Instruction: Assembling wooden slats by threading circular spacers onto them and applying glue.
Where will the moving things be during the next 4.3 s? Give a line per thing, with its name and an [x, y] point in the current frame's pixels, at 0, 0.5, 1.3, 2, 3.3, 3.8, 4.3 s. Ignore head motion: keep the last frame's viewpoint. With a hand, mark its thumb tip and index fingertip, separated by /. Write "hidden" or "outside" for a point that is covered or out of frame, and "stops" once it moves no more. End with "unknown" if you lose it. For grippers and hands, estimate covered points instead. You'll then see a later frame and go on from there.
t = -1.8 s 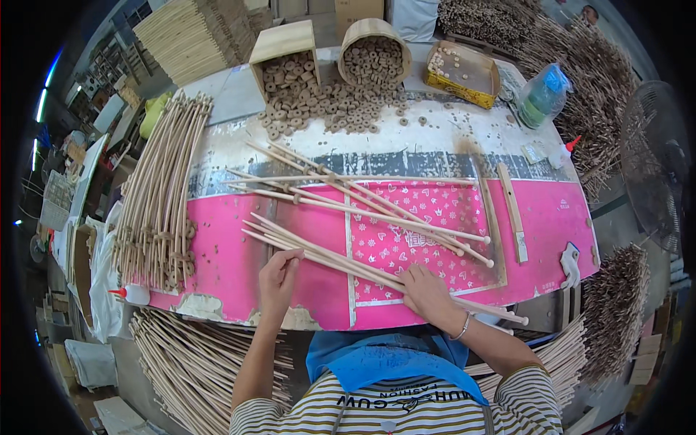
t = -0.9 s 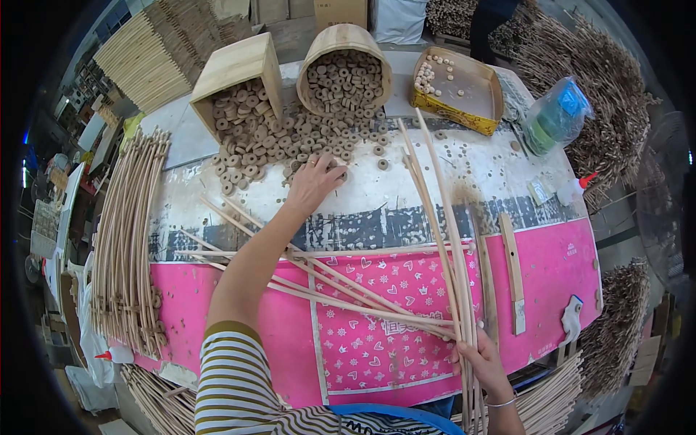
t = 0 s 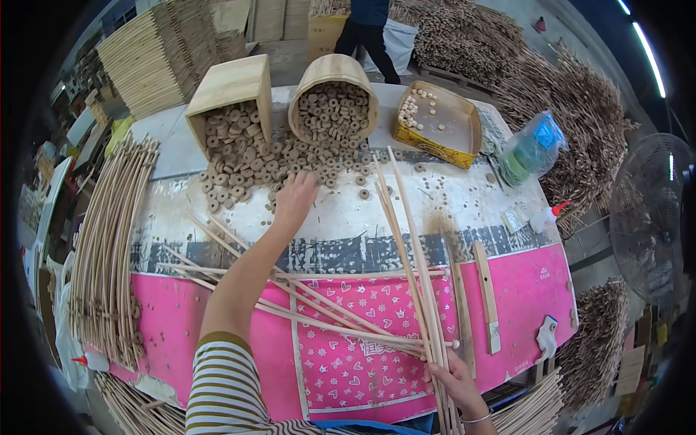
bunch of wooden sticks with knob ends: [426, 299] [411, 299] [381, 322] [357, 308] [250, 307] [297, 304] [350, 327]
handful of wooden ring spacers: hidden [290, 187] [245, 224] [207, 253] [247, 326] [266, 327] hidden
left hand: [317, 190]/[314, 181] [282, 164]/[292, 166] [239, 201]/[250, 204] [210, 234]/[226, 233] [240, 311]/[253, 308] [255, 312]/[266, 307] [206, 262]/[212, 257]
right hand: [432, 365]/[426, 358] [425, 366]/[420, 354] [408, 379]/[406, 366] [398, 369]/[394, 351] [261, 343]/[262, 326] [301, 337]/[307, 325] [390, 368]/[387, 354]

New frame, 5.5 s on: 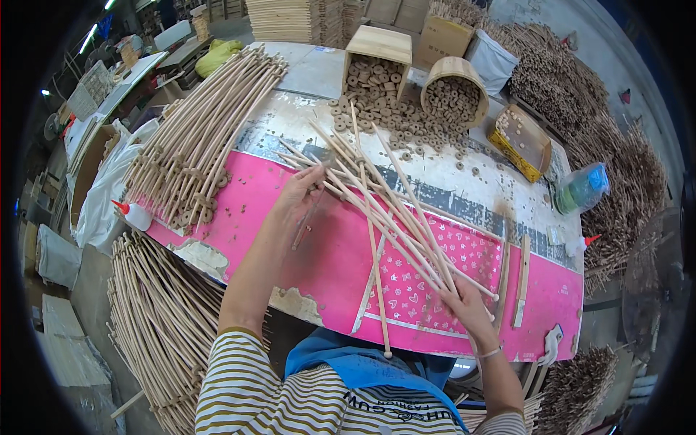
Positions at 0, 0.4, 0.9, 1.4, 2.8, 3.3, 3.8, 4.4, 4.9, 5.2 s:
bunch of wooden sticks with knob ends: [411, 248] [411, 243] [403, 210] [433, 183] [409, 255] [398, 236] [409, 229] [409, 255] [395, 216] [410, 223]
handful of wooden ring spacers: [315, 185] [305, 182] hidden hidden [312, 187] [307, 193] [303, 199] [298, 199] [368, 224] [306, 212]
left hand: [317, 166]/[322, 165] [315, 163]/[322, 162] [376, 260]/[375, 257] [412, 277]/[407, 280] [323, 190]/[323, 173] [351, 195]/[357, 184] [280, 174]/[311, 182] [286, 165]/[313, 186] [370, 189]/[388, 211] [310, 190]/[318, 186]
right hand: [442, 290]/[441, 284] [422, 276]/[420, 277] [401, 212]/[403, 214] [428, 194]/[432, 194] [434, 295]/[429, 292] [401, 245]/[397, 242] [428, 257]/[422, 248] [429, 293]/[425, 286] [402, 226]/[400, 221] [426, 251]/[423, 239]

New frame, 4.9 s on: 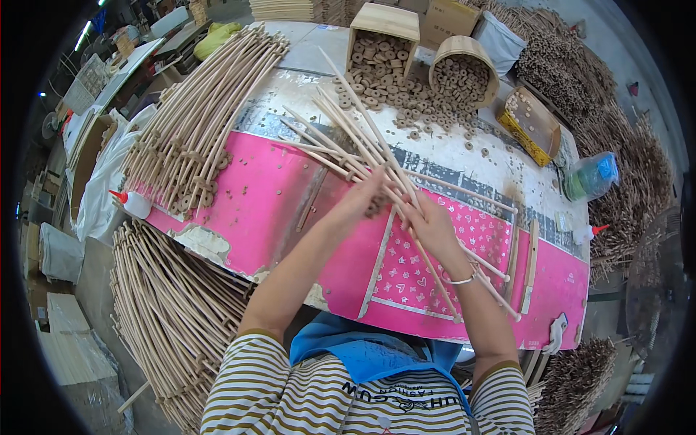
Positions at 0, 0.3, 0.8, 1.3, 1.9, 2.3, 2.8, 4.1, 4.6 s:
bunch of wooden sticks with knob ends: [405, 196] [420, 204] [395, 248] [397, 220] [344, 250] [385, 236] hidden hidden hidden
bunch of wooden sticks with knob ends: hidden hidden hidden hidden hidden hidden hidden [480, 407] [492, 432]
handful of wooden ring spacers: [375, 204] [311, 191] [300, 173] hidden hidden hidden hidden hidden hidden
handful of wooden ring spacers: hidden hidden hidden hidden hidden hidden hidden [418, 191] [428, 208]
left hand: [379, 168]/[396, 191] [315, 169]/[323, 164] [292, 152]/[306, 150] [364, 187]/[364, 178] [376, 158]/[380, 150] [418, 141]/[420, 125] [399, 117]/[403, 109] [438, 177]/[438, 173] [449, 195]/[450, 193]
right hand: [411, 207]/[410, 202] [437, 234]/[434, 221] [434, 286]/[429, 274] [399, 224]/[395, 214] [371, 320]/[360, 306] [414, 292]/[403, 275] [509, 345]/[512, 338] [469, 401]/[469, 408] [473, 425]/[475, 429]

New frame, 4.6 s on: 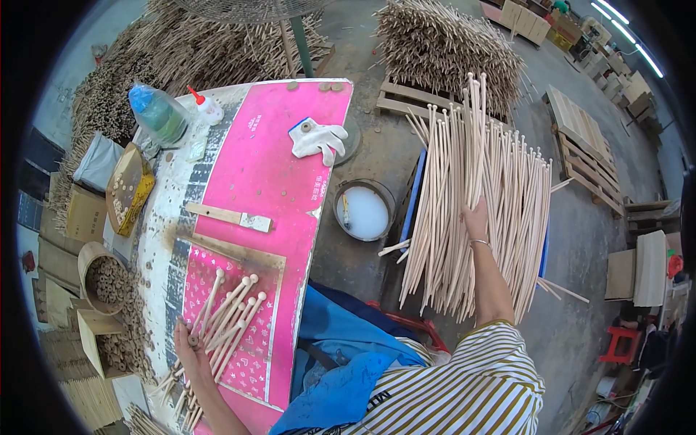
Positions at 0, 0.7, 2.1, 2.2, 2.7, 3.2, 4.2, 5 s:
bunch of wooden sticks with knob ends: [475, 174] [259, 188] [250, 377] [259, 386] [239, 393] [210, 378] [179, 322] [179, 321]
handful of wooden ring spacers: [195, 340] [218, 363] hidden hidden hidden [178, 434] [168, 385] [167, 390]
left hand: [179, 326]/[179, 318] [195, 358]/[203, 346] [251, 401]/[238, 395] [259, 406]/[247, 399] [222, 400]/[210, 394] outside/[161, 428] [151, 378]/[153, 369] [156, 393]/[158, 382]
right hand: [462, 205]/[469, 199] [257, 322]/[248, 288] [270, 365]/[235, 370] [283, 364]/[252, 366] [260, 368]/[252, 358] [246, 360]/[234, 346] [229, 314]/[228, 308] [221, 309]/[219, 303]

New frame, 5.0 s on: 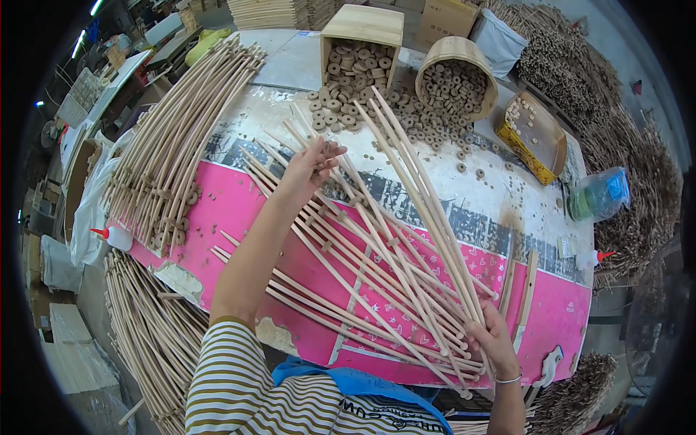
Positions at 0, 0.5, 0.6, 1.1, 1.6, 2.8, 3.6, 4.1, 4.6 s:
bunch of wooden sticks with knob ends: [440, 234] [420, 246] [417, 250] [415, 251] [407, 243] [404, 240] [388, 211] [436, 186] [428, 216]
left hand: [320, 138]/[336, 144] [318, 137]/[336, 144] [323, 139]/[339, 147] [328, 141]/[339, 152] [349, 196]/[354, 208] [295, 119]/[310, 113] [352, 207]/[363, 228] [330, 129]/[332, 120] [323, 107]/[331, 109]
right hand: [468, 323]/[469, 313] [460, 337]/[460, 326] [458, 337]/[456, 327] [458, 336]/[452, 322] [440, 303]/[440, 291] [447, 317]/[442, 312] [414, 279]/[408, 273] [458, 265]/[451, 251] [461, 281]/[453, 274]

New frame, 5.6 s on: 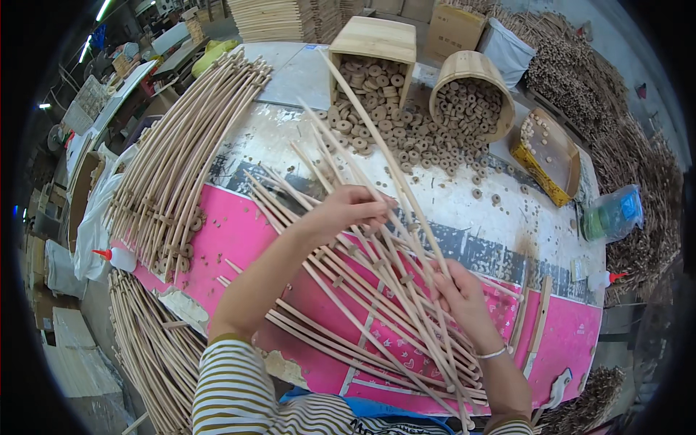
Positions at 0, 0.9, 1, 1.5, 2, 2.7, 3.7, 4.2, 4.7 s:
bunch of wooden sticks with knob ends: [424, 234] [452, 221] [453, 232] [443, 260] hidden hidden hidden hidden hidden
small bunch of wooden sticks with knob ends: [346, 350] [346, 350] [346, 350] [346, 350] [346, 350] [357, 339] [567, 258] [558, 263] [491, 257]
left hand: [378, 198]/[381, 199] [364, 132]/[361, 124] [361, 123]/[361, 120] [334, 133]/[343, 139] [316, 236]/[318, 240] [242, 301]/[248, 292] [394, 173]/[404, 159] [394, 171]/[398, 160] [371, 120]/[379, 125]
right hand: [439, 276]/[431, 265] [488, 296]/[483, 281] [488, 303]/[484, 288] [483, 322]/[480, 308] [426, 318]/[431, 294] [394, 372]/[405, 362] [539, 326]/[539, 296] [542, 317]/[539, 294] [497, 330]/[496, 315]

